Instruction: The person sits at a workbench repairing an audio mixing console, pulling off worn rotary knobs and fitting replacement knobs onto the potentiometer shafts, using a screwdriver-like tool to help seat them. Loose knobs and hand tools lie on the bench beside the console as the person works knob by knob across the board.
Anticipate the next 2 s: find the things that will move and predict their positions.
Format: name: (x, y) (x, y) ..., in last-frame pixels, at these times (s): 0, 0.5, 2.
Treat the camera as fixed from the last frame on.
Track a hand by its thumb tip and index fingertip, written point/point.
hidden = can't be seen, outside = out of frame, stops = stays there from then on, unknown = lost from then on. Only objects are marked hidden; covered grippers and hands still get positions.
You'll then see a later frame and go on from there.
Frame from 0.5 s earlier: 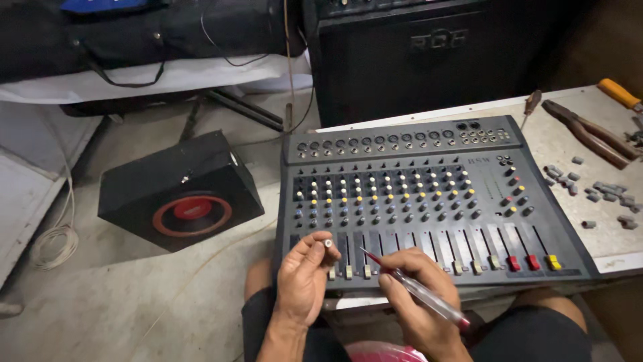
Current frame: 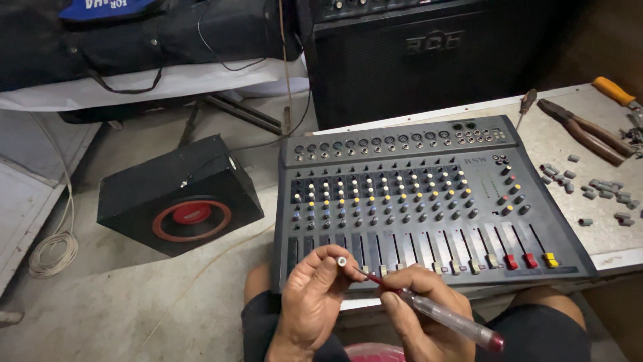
small grey rotary knob: (342, 261) (352, 269) (355, 269)
clear and red tester screwdriver: (432, 310) (435, 311) (453, 317)
left hand: (328, 260)/(345, 257) (340, 266)/(355, 262) (347, 269)/(356, 258)
right hand: (388, 297)/(391, 283) (389, 295)/(393, 285) (402, 293)/(403, 286)

